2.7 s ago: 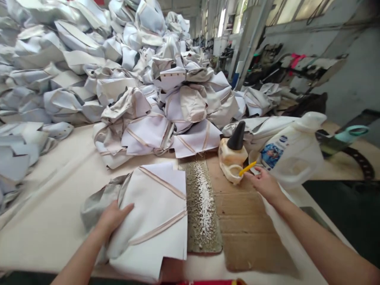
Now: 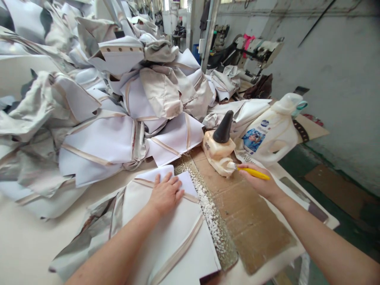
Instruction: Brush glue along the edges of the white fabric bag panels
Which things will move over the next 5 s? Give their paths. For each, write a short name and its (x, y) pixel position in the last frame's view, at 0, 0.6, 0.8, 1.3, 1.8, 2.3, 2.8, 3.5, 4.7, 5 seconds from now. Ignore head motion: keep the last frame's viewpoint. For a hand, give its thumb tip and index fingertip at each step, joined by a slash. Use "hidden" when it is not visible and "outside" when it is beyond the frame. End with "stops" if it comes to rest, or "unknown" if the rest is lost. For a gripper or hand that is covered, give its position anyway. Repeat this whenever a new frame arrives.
yellow-handled glue brush: (251, 171) (218, 172) (208, 173) (207, 183) (206, 179) (212, 197) (214, 196) (247, 256) (224, 222) (220, 204)

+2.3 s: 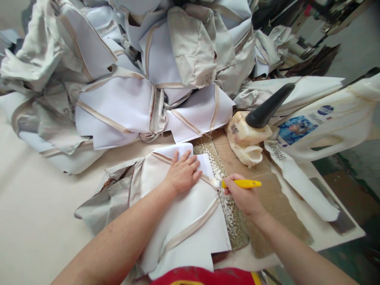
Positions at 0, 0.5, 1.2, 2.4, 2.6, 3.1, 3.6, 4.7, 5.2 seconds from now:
yellow-handled glue brush: (237, 184) (241, 183) (270, 248) (247, 210) (245, 192) (244, 180) (256, 242) (335, 247) (263, 177)
white and grey fabric bag panel: (161, 207) (161, 207) (161, 207) (161, 207) (161, 207) (167, 211) (166, 209) (158, 203) (171, 210)
left hand: (201, 172)/(201, 165) (201, 172)/(201, 165) (202, 172)/(202, 165) (201, 172)/(202, 165) (201, 172)/(202, 165) (179, 160)/(174, 148) (174, 161)/(168, 151) outside/(206, 279) (213, 185)/(210, 169)
right hand: (226, 180)/(227, 189) (229, 180)/(229, 188) (247, 234)/(246, 246) (237, 204)/(234, 206) (233, 187)/(229, 188) (234, 177)/(231, 181) (243, 232)/(242, 242) (313, 227)/(301, 224) (251, 170)/(245, 176)

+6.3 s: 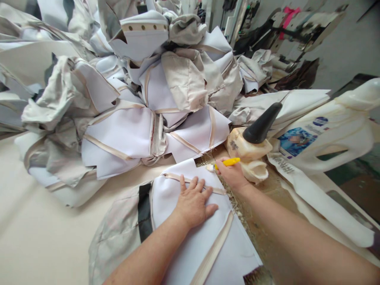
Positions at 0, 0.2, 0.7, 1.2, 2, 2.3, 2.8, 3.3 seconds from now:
yellow-handled glue brush: (224, 164) (237, 179) (245, 188) (254, 201) (260, 217) (285, 272) outside (302, 260)
left hand: (218, 207)/(214, 191) (218, 207)/(214, 191) (218, 207)/(214, 191) (218, 207)/(214, 191) (218, 207)/(215, 191) (218, 206)/(215, 191) (235, 266)/(236, 246) (184, 184)/(179, 169)
right hand: (218, 163)/(218, 169) (228, 178)/(232, 186) (234, 186)/(235, 194) (241, 198)/(245, 209) (250, 211)/(249, 221) (266, 258)/(269, 274) (274, 271)/(271, 281) (280, 245)/(274, 249)

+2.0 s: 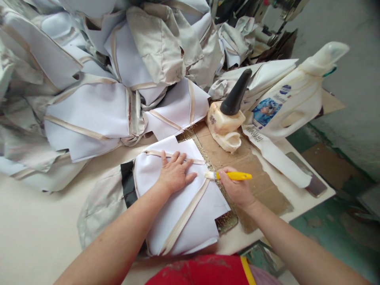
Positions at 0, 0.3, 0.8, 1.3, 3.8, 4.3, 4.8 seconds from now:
yellow-handled glue brush: (229, 176) (244, 211) (249, 223) (255, 199) hidden (201, 230) (204, 212)
white and grey fabric bag panel: (157, 199) (157, 199) (157, 199) (161, 201) outside stops
white and grey fabric bag panel: (33, 152) (33, 152) (33, 152) (33, 152) (0, 178) hidden (146, 219)
left hand: (196, 174)/(194, 162) (197, 174)/(194, 162) (209, 215)/(211, 201) (164, 159)/(159, 146) outside outside (130, 173)/(117, 161)
right hand: (221, 173)/(221, 181) (231, 204)/(233, 215) (236, 211)/(234, 219) (241, 192)/(237, 197) unknown

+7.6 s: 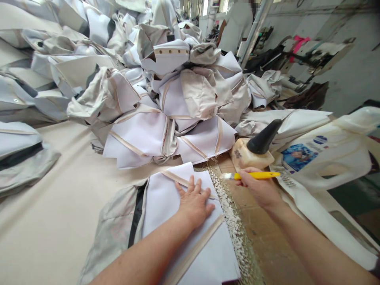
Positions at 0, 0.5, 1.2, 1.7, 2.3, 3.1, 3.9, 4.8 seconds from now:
yellow-handled glue brush: hidden (226, 177) (221, 166) (230, 182) (239, 196) (233, 196) (250, 240) outside

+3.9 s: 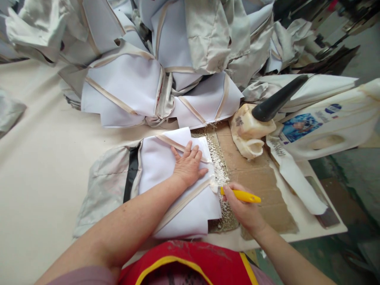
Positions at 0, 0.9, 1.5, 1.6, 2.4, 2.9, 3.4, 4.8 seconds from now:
yellow-handled glue brush: (236, 194) (248, 233) (277, 222) (267, 199) (232, 140) (251, 138) (307, 157) (237, 144)
white and grey fabric bag panel: (153, 186) (153, 186) (164, 188) (163, 190) (169, 183) (169, 182) (167, 173) (171, 181)
left hand: (207, 169)/(203, 153) (208, 170)/(202, 154) (188, 145)/(181, 131) (179, 137)/(171, 128) (174, 139)/(173, 139) (172, 127)/(173, 122) (198, 252)/(199, 229) (217, 169)/(213, 158)
right hand: (225, 186)/(226, 197) (237, 223)/(235, 233) (252, 205)/(247, 212) (247, 187)/(241, 191) (222, 138)/(220, 143) (244, 130)/(239, 135) (299, 147)/(285, 150) (228, 143)/(229, 151)

